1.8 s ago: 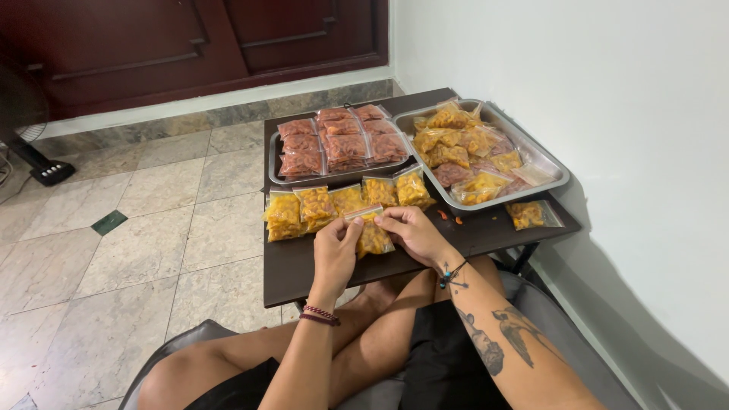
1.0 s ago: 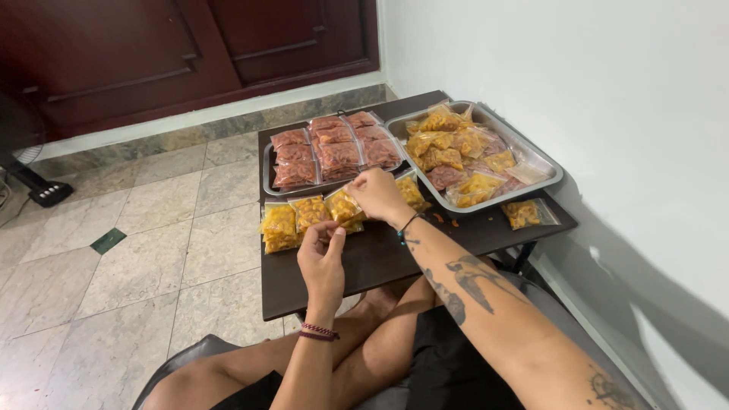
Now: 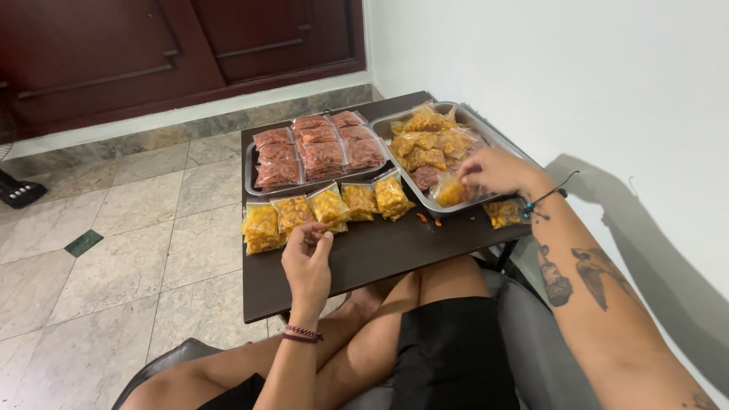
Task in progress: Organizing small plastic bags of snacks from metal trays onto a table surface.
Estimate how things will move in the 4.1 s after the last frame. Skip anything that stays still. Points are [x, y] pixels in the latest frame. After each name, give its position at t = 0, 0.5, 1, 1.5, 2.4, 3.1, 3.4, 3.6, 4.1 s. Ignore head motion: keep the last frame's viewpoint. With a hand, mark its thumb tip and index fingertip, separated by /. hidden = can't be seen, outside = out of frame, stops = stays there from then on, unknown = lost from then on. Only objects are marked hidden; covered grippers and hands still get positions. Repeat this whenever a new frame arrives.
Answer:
small zip bag of yellow-orange snacks: [451, 190] [449, 164] [374, 212] [350, 232] [352, 241] [346, 235] stops
left hand: [326, 234]/[325, 227] [328, 234]/[327, 228] [364, 239]/[352, 218] [340, 233]/[343, 219] [353, 238]/[352, 240] [349, 235]/[348, 226] [348, 235]/[352, 240] [353, 234]/[353, 239] [354, 241]/[351, 227]
right hand: [462, 181]/[458, 184] [457, 146]/[453, 148] [373, 213]/[369, 195] [360, 224]/[356, 216] [363, 233]/[359, 226] [354, 247]/[353, 236] [357, 240]/[354, 231] [356, 244]/[354, 234] [356, 242]/[352, 227]

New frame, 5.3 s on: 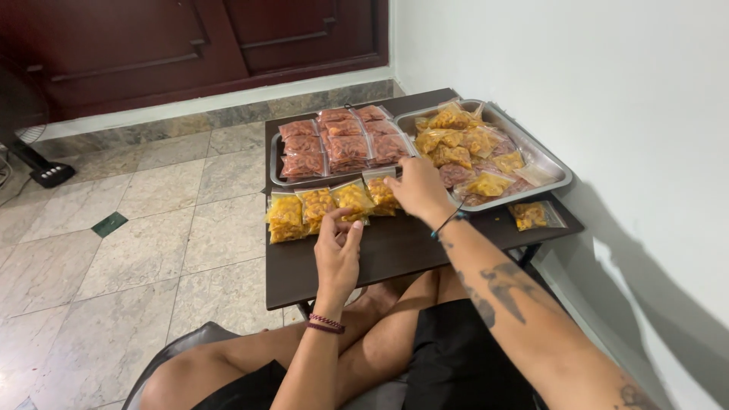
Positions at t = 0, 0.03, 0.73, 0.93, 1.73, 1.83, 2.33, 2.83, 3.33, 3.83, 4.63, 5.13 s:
small zip bag of orange-yellow snacks: hidden hidden hidden hidden [487, 110] [492, 112] [492, 127] [404, 189] [366, 226] [363, 220] [373, 228] [378, 234]
left hand: [354, 223]/[351, 213] [354, 223]/[350, 213] [354, 225]/[352, 217] [353, 226]/[352, 217] [355, 227]/[354, 218] [356, 228]/[355, 219] [356, 228]/[355, 219] [370, 230]/[360, 214] [360, 223]/[363, 229] [374, 233]/[358, 206] [373, 232]/[368, 230] [377, 234]/[374, 228]
right hand: [384, 184]/[395, 183] [384, 181]/[391, 173] [437, 159]/[419, 139] [434, 162]/[421, 140] [475, 126]/[476, 100] [481, 129]/[478, 103] [489, 129]/[486, 123] [405, 184]/[406, 170] [377, 230]/[375, 229] [377, 233]/[375, 220] stops

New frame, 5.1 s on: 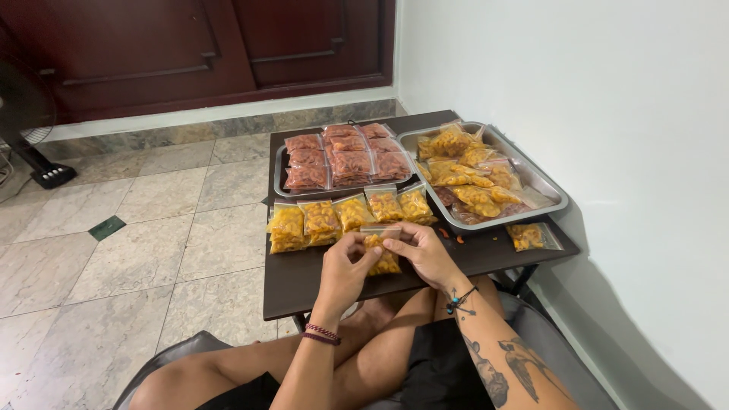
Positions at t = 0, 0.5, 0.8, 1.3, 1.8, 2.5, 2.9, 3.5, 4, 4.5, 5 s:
left hand: [381, 250]/[377, 244] [376, 253]/[366, 224] [375, 249]/[373, 235] [376, 250]/[377, 225] [374, 247]/[375, 234] [375, 244]/[365, 227] [377, 246]/[366, 224] [379, 252]/[364, 222] stops

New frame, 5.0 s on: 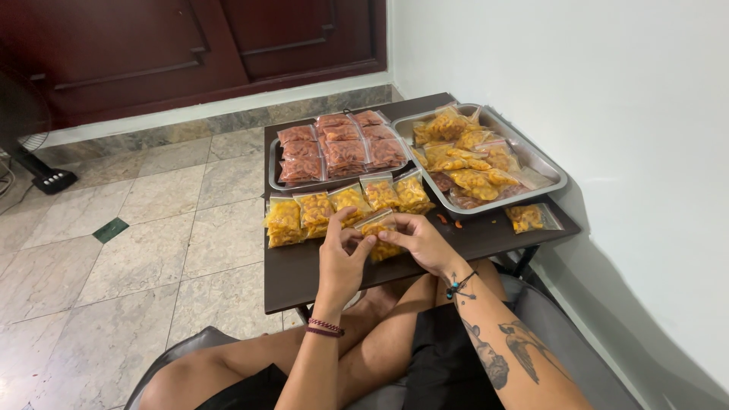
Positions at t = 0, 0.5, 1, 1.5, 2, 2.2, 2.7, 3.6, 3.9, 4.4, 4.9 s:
small zip bag of orange-yellow snacks: [382, 237] [379, 238] [407, 207] [458, 188] [462, 163] [416, 165] [408, 184] stops
clear pouch of yellow-orange snacks: hidden hidden hidden hidden hidden hidden [428, 115] [433, 125] [445, 124] stops
right hand: [374, 235]/[369, 228] [375, 236]/[370, 225] [402, 199]/[404, 190] [462, 187]/[467, 184] [459, 150]/[459, 142] [420, 149]/[417, 150] [405, 176]/[403, 168] [452, 117]/[442, 108] [428, 154]/[410, 136] [424, 145]/[412, 145] [418, 139]/[409, 136]

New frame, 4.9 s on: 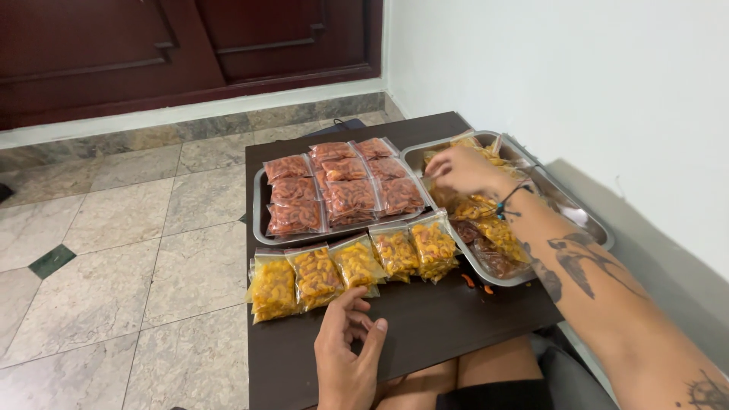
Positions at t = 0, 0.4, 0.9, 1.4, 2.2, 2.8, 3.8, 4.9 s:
small clear bag of yellow snacks: [442, 189] [438, 155] [371, 326] [400, 347] [398, 344] [401, 348] [401, 359] [395, 336]
left hand: [379, 316]/[366, 289] [379, 315]/[369, 288] [373, 319]/[372, 298] [389, 311]/[379, 318] [387, 319]/[381, 315] [387, 322]/[373, 298] [387, 320]/[387, 303] [388, 326]/[364, 289]
right hand: [436, 182]/[423, 175] [456, 148]/[451, 127] [390, 304]/[378, 264] [392, 317]/[390, 314] [392, 315]/[386, 306] [390, 318]/[387, 286] [396, 308]/[390, 297] [394, 305]/[391, 292]

